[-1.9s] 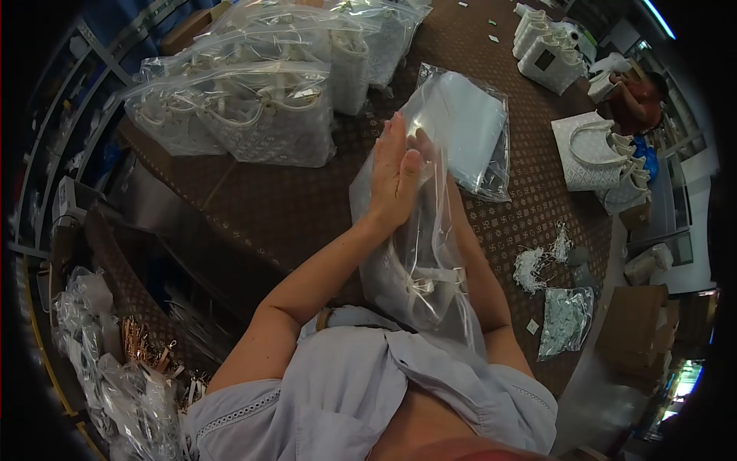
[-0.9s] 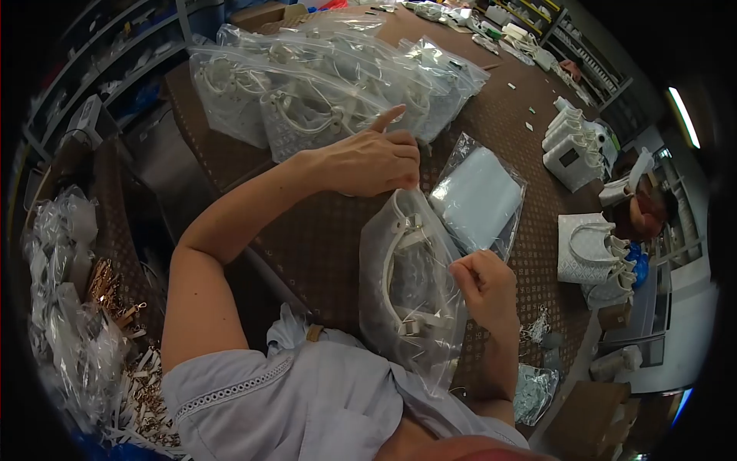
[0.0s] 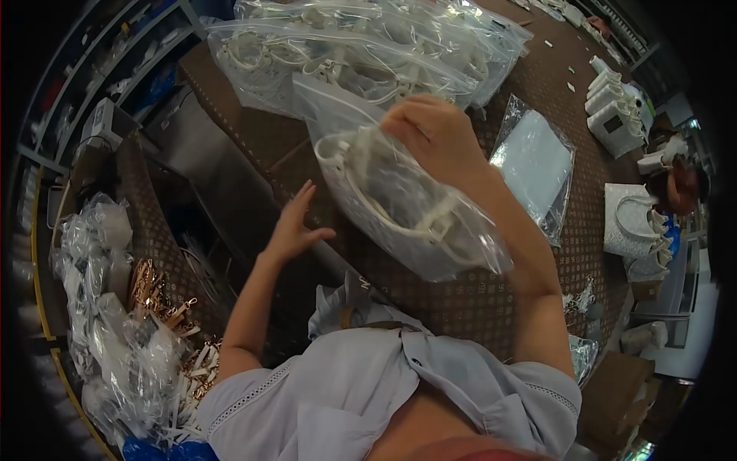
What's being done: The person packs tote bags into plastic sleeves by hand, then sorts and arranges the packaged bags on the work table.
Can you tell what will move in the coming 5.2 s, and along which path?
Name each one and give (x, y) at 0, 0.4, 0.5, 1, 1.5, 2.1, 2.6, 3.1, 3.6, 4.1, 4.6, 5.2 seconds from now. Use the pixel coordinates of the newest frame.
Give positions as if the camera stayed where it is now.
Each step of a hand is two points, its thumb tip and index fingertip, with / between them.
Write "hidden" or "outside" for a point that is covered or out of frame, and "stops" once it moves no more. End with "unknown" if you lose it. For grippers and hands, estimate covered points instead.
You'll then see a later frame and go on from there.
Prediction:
white tote bag in plastic sleeve: (397, 202) (364, 148) (369, 142) (361, 137) (443, 175) (447, 188) stops
white tote bag in plastic sleeve: (253, 71) (253, 71) (253, 71) (253, 71) (253, 71) (253, 71) (215, 97) (200, 62) (239, 7) outside outside outside
white tote bag in plastic sleeve: (282, 28) (282, 28) (282, 28) (282, 28) (282, 28) (282, 28) (282, 28) (282, 28) (282, 51) (286, 76) stops
white tote bag in plastic sleeve: hidden hidden hidden hidden hidden hidden hidden (358, 11) (358, 11) (358, 11) (354, 22) (319, 13)
left hand: (329, 230)/(312, 189) (368, 196)/(319, 164) (373, 188)/(324, 157) (328, 184)/(314, 164) outside/(420, 460) (273, 74)/(260, 42) (208, 123)/(212, 115) (183, 73)/(185, 63) (236, 14)/(235, 8) (244, 4)/outside (258, 1)/outside outside
right hand: (395, 125)/(397, 126) (426, 189)/(430, 168) (409, 213)/(419, 186) (401, 173)/(432, 141) (493, 234)/(506, 223) (444, 205)/(455, 190) (291, 109)/(285, 97) (242, 44)/(245, 19) (268, 41)/(267, 36) outside (345, 11)/(363, 11) outside

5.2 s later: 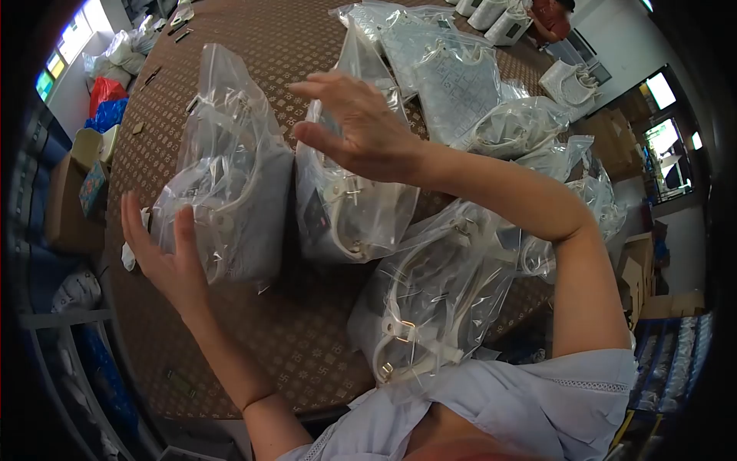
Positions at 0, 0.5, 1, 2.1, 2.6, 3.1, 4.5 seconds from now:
white tote bag in plastic sleeve: (227, 184) (237, 160) (196, 228) stops
white tote bag in plastic sleeve: (432, 300) (432, 300) (432, 300) (365, 360) (360, 397) (353, 393) (372, 350)
white tote bag in plastic sleeve: (351, 184) (306, 169) stops
white tote bag in plastic sleeve: (512, 129) (512, 129) (512, 129) (464, 147) (387, 194) (384, 180) (384, 180)
white tote bag in plastic sleeve: (553, 248) (553, 248) (553, 248) (553, 248) (553, 248) (553, 248) (534, 209)
white tote bag in plastic sleeve: (521, 182) (521, 182) (521, 182) (521, 182) (521, 182) (521, 182) (480, 165)
left hand: (197, 206)/(154, 188) (244, 207)/(186, 174) (192, 225)/(155, 198) (341, 457)/(332, 452) outside outside (380, 460)/(352, 451)
right hand: (300, 147)/(300, 82) (336, 160)/(324, 101) (426, 134)/(401, 88) (499, 132)/(506, 124) (438, 211)/(424, 194) (583, 229)/(581, 185) (511, 262)/(528, 229)

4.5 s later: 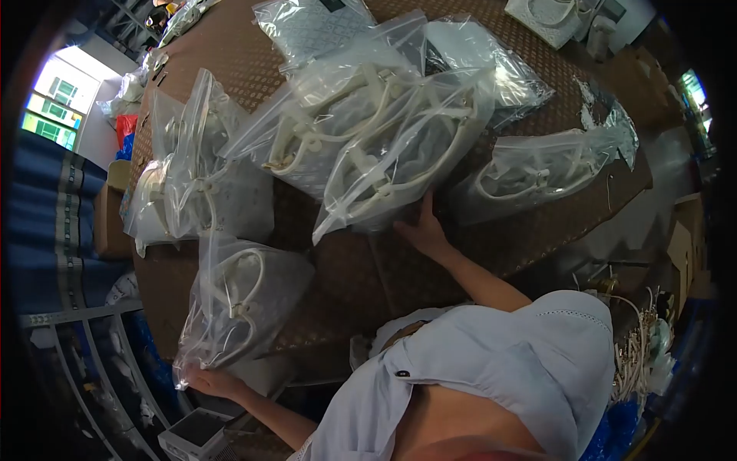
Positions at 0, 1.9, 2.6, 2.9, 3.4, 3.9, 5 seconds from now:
white tote bag in plastic sleeve: (536, 175) (536, 175) (536, 175) (536, 175) (470, 151) (421, 104) (421, 104)
white tote bag in plastic sleeve: (242, 302) (226, 306) (226, 306) (226, 306) (226, 306) (247, 313) (438, 178)
white tote bag in plastic sleeve: (409, 156) (401, 138) (373, 74) stops
white tote bag in plastic sleeve: (328, 124) (331, 86) (299, 79) (299, 89) stops
left hand: (187, 368)/(185, 359) (305, 89)/(306, 75) (262, 99)/(266, 89) (360, 170)/(340, 155) (225, 357)/(196, 346) (269, 345)/(271, 341) (393, 258)/(362, 232)
right hand: (395, 226)/(428, 183) (399, 171)/(422, 155) (388, 158)/(410, 137) (522, 183)/(549, 150) (468, 157)/(478, 124) (391, 262)/(379, 188) (446, 215)/(480, 179)

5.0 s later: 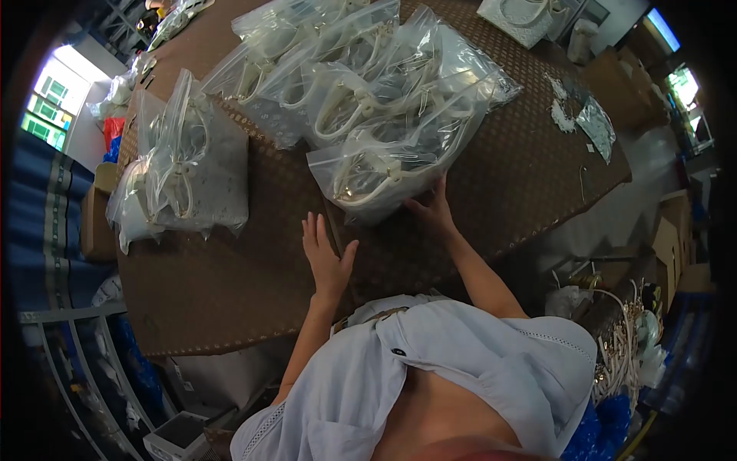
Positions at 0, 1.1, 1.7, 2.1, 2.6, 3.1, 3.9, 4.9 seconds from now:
white tote bag in plastic sleeve: (397, 167) (413, 155) stops
dark hang tag with string: hidden (592, 185) (592, 175) (609, 155) (614, 153) (619, 151) hidden hidden
left hand: (352, 242)/(321, 216) (499, 241)/(495, 221) (520, 203)/(517, 186) (558, 161)/(551, 149) (550, 153)/(539, 145) (545, 152)/(535, 146) (640, 111)/(639, 105) (597, 34)/(596, 31)
right hand: (406, 203)/(441, 169) (544, 297)/(550, 289) (580, 197)/(586, 180) (601, 146)/(601, 143) (594, 138)/(594, 136) (634, 148)/(632, 145) (646, 131)/(644, 129) (576, 41)/(572, 39)

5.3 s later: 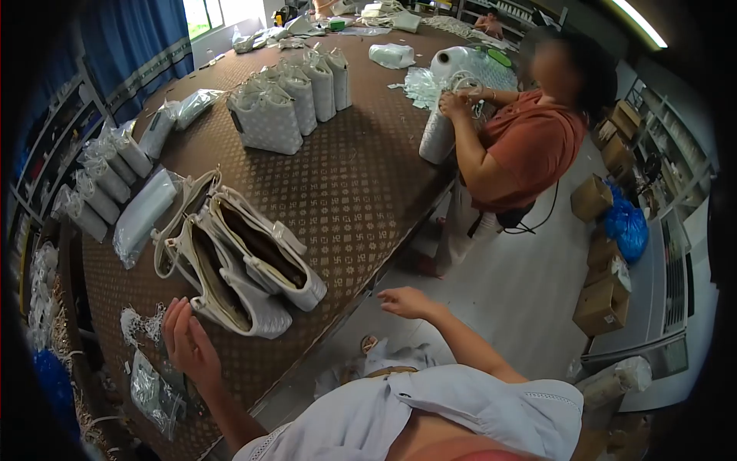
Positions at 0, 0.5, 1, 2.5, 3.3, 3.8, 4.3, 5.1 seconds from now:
pair of white patterned tote bags: (276, 113) (276, 113) (274, 111) (282, 137) (73, 390) outside outside hidden
pair of white patterned tote bags: (325, 83) (325, 83) (318, 86) (347, 105) (246, 39) (23, 280) outside (121, 419)
left hand: (189, 320)/(187, 306) (237, 118)/(228, 135) (290, 74)/(284, 96) (293, 114)/(284, 124) unknown
right hand: (383, 307)/(381, 296) (338, 96)/(342, 92) (321, 69)/(329, 68) (357, 88)/(367, 90) (330, 37)/(319, 45) (37, 223)/(41, 235) outside (95, 419)/(101, 419)

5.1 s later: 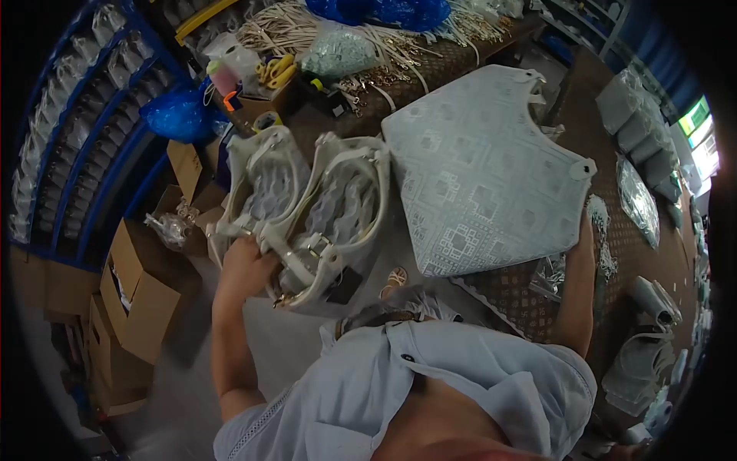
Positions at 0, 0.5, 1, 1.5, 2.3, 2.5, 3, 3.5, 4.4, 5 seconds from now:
pair of white patterned tote bags: (305, 213) (428, 76) (469, 36) (552, 64) (603, 118) (607, 124) (601, 129) (605, 127) (607, 124) (603, 119)
pair of white patterned tote bags: (484, 173) (556, 130) (597, 144) (619, 212) (604, 221) (594, 225) (586, 231) (646, 214) (651, 235) (643, 249)
left hand: (272, 256)/(272, 246) (384, 65)/(389, 64) (440, 23)/(443, 27) (534, 47)/(536, 52) (595, 97)/(598, 104) (602, 103)/(604, 110) (606, 104)/(609, 110) (605, 101)/(610, 107) (599, 106)/(597, 103) (591, 98)/(594, 100)
right hand: (578, 198)/(560, 193) (607, 181)/(600, 171) (623, 179)/(618, 175) (621, 240)/(619, 244) (593, 183)/(590, 204) (590, 188)/(584, 209) (585, 208)/(575, 227) (661, 223)/(659, 237) (656, 241)/(658, 258) (652, 265)/(655, 273)

